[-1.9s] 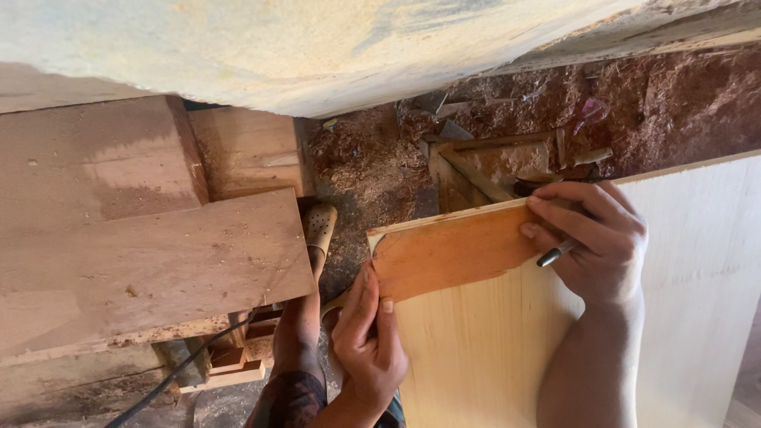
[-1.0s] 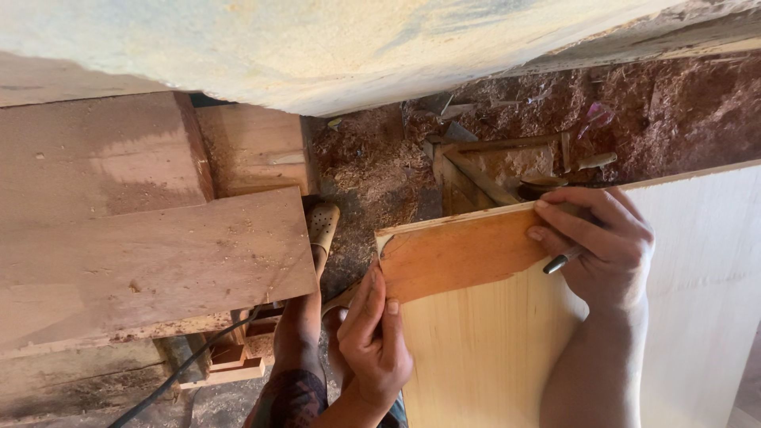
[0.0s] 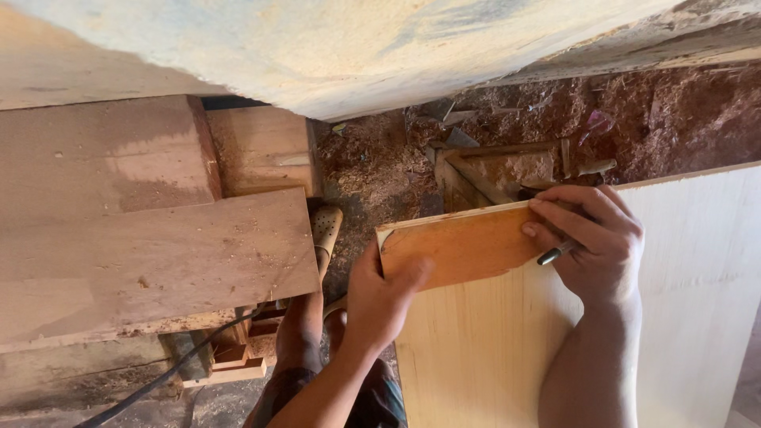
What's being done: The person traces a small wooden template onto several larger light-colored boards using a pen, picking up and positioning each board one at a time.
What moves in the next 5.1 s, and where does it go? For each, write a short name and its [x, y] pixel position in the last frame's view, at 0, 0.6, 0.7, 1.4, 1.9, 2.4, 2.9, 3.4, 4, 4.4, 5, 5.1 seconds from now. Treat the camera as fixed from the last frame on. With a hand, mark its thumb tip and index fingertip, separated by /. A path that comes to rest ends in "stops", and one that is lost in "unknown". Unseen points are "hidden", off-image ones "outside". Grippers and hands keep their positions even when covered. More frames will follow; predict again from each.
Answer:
small orange-brown wooden template: [466, 247] [450, 258] [454, 255] [520, 239] [444, 274] [519, 236] [524, 237] [425, 259] [396, 233] [694, 286] outside [758, 199]
ballpoint pen with black cap: [559, 251] [498, 272] [467, 240] [408, 213] [442, 197] [390, 215] [406, 203] [425, 182] [740, 316] outside outside outside
left hand: [421, 264]/[393, 234] [423, 258]/[419, 257] [423, 256]/[418, 256] [422, 257]/[420, 259] [424, 258]/[418, 251] [422, 256]/[418, 259] [426, 259]/[419, 256] [424, 255]/[414, 256] [352, 248]/[335, 231] [651, 219]/[640, 200] [721, 234]/[743, 146] [715, 227]/[757, 148]
right hand: [524, 222]/[536, 202] [454, 264]/[432, 250] [407, 257]/[404, 250] [381, 247]/[386, 244] [409, 218]/[415, 237] [376, 243]/[389, 251] [391, 237]/[399, 239] [460, 191]/[462, 214] [703, 304]/[697, 295] [742, 335]/outside outside outside

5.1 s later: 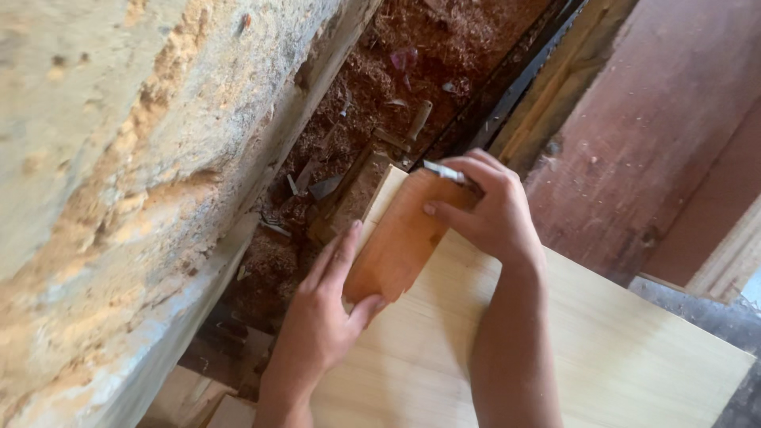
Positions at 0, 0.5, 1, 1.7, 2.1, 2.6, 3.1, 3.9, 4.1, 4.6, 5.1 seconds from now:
small orange-brown wooden template: [401, 238] [384, 240] [379, 240] [379, 241] [378, 241] [380, 241] [377, 240] [402, 235] [399, 237] [401, 243] [400, 243]
ballpoint pen with black cap: [446, 172] [418, 214] [412, 214] [413, 215] [412, 216] [415, 215] [416, 216] [425, 203] [603, 167] [444, 131] [435, 134]
left hand: [385, 299]/[353, 217] [346, 279]/[348, 238] [341, 281]/[346, 242] [340, 281]/[346, 244] [341, 280]/[346, 244] [339, 280]/[345, 243] [330, 286]/[331, 257] [406, 186]/[386, 189] [405, 187]/[384, 185] [401, 191]/[382, 198] [400, 190]/[385, 200]
right hand: [431, 210]/[442, 162] [429, 200]/[417, 163] [424, 198]/[413, 162] [417, 197]/[412, 163] [413, 197]/[412, 165] [415, 197]/[412, 166] [416, 197]/[413, 166] [449, 189]/[440, 163] [558, 142]/[513, 140] [400, 158]/[397, 162] [390, 159]/[388, 161]

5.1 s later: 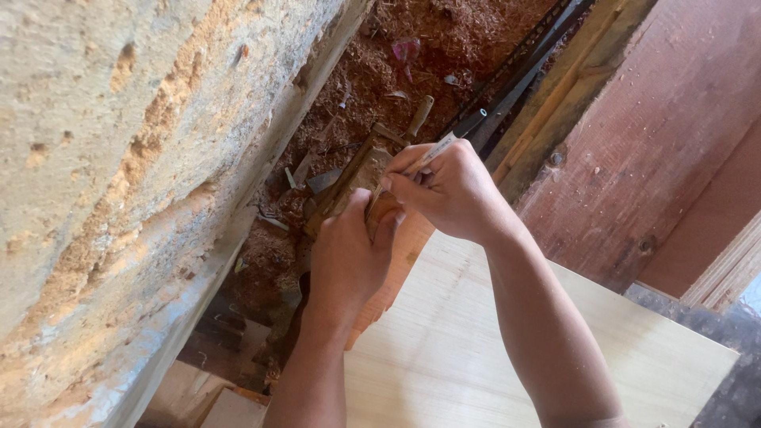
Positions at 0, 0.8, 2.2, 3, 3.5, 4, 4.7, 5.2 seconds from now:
small orange-brown wooden template: [397, 262] [398, 261] [387, 262] [380, 256] [567, 356] outside outside outside
ballpoint pen with black cap: [434, 152] [509, 182] [566, 313] outside outside outside outside outside
pale yellow plywood board: [499, 345] [499, 345] [484, 358] [489, 363] [556, 391] outside outside outside
left hand: [398, 208]/[382, 217] [406, 208]/[385, 207] [397, 208]/[379, 201] [388, 221]/[379, 225] unknown
right hand: [389, 177]/[386, 178] [448, 183]/[442, 189] [568, 312]/[556, 307] outside outside outside outside outside

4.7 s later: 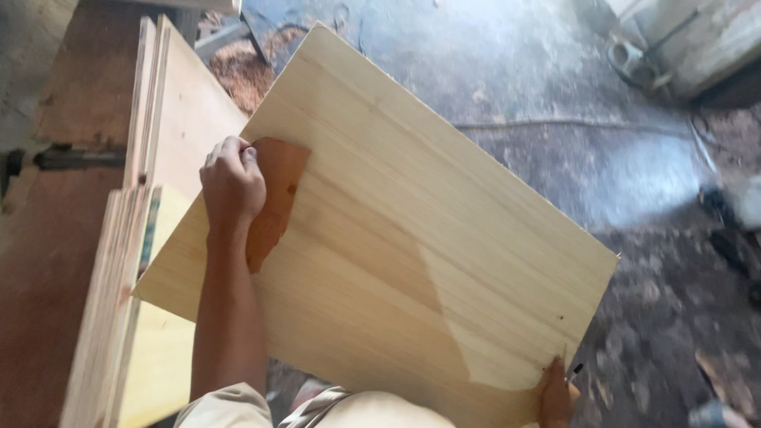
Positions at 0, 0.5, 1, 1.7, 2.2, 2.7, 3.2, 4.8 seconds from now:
small orange-brown wooden template: [276, 200] [239, 14] outside outside outside [243, 11] [290, 97] [351, 159]
ballpoint pen with black cap: [572, 374] [523, 132] [431, 26] outside outside outside [247, 72] [277, 112]
pale yellow plywood board: [380, 244] [340, 62] [291, 8] outside outside outside outside hidden
pinkish-tan plywood board: [196, 113] [196, 113] [196, 113] [196, 113] [196, 113] [196, 113] [196, 113] [281, 151]
left hand: [248, 148]/[249, 150] outside outside outside outside [220, 7]/[221, 15] [273, 99]/[280, 103] [361, 169]/[359, 172]
right hand: [558, 354]/[543, 367] [512, 121]/[502, 136] [415, 17]/[422, 39] outside outside outside [247, 72]/[243, 75] [294, 113]/[277, 124]

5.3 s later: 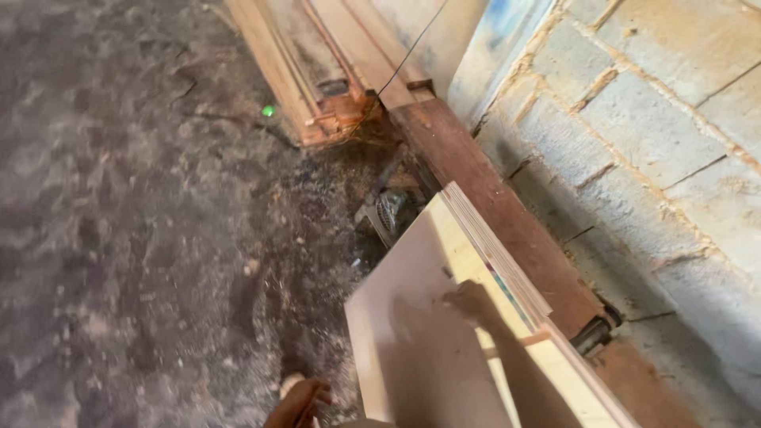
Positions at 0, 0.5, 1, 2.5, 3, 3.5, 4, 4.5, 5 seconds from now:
small orange-brown wooden template: [349, 363] [299, 269] [332, 155] [403, 110] [351, 110] [343, 84] [338, 88] [347, 91] [337, 108]
ballpoint pen with black cap: [538, 374] [556, 267] [498, 221] hidden hidden hidden hidden [315, 76] [323, 90]
pinkish-tan plywood board: [422, 333] [447, 213] [441, 199] hidden [436, 149] stops
left hand: [328, 389]/[325, 397] [309, 232]/[315, 240] [350, 129]/[349, 137] [401, 101]/[405, 106] [366, 117]/[368, 124] [361, 93]/[345, 104] [338, 88]/[331, 91] [354, 97]/[346, 94] [343, 110]/[332, 116]
right hand: [445, 300]/[456, 312] [519, 254]/[527, 245] [480, 207]/[489, 208] unknown

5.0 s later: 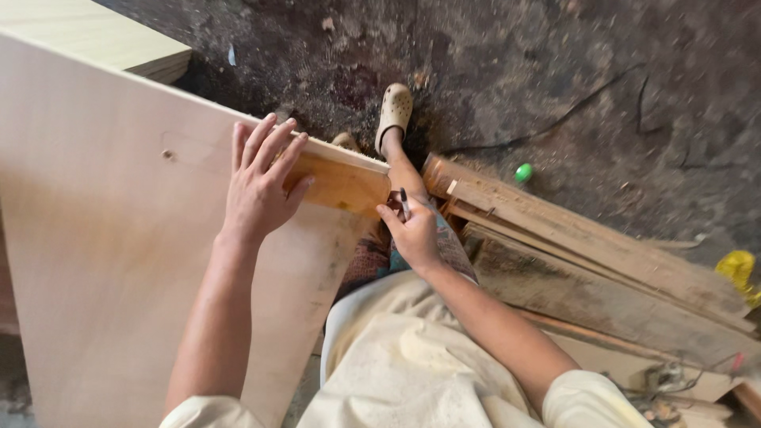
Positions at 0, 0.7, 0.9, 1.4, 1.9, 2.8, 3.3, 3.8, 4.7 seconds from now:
ballpoint pen with black cap: [404, 206] [406, 231] [406, 230] [401, 233] [398, 236] [400, 238] [401, 239] [401, 241] [388, 245]
left hand: [306, 179]/[302, 137] [310, 157]/[301, 137] [312, 156]/[304, 138] [311, 153]/[304, 136] [312, 152]/[306, 136] [320, 154]/[315, 134] stops

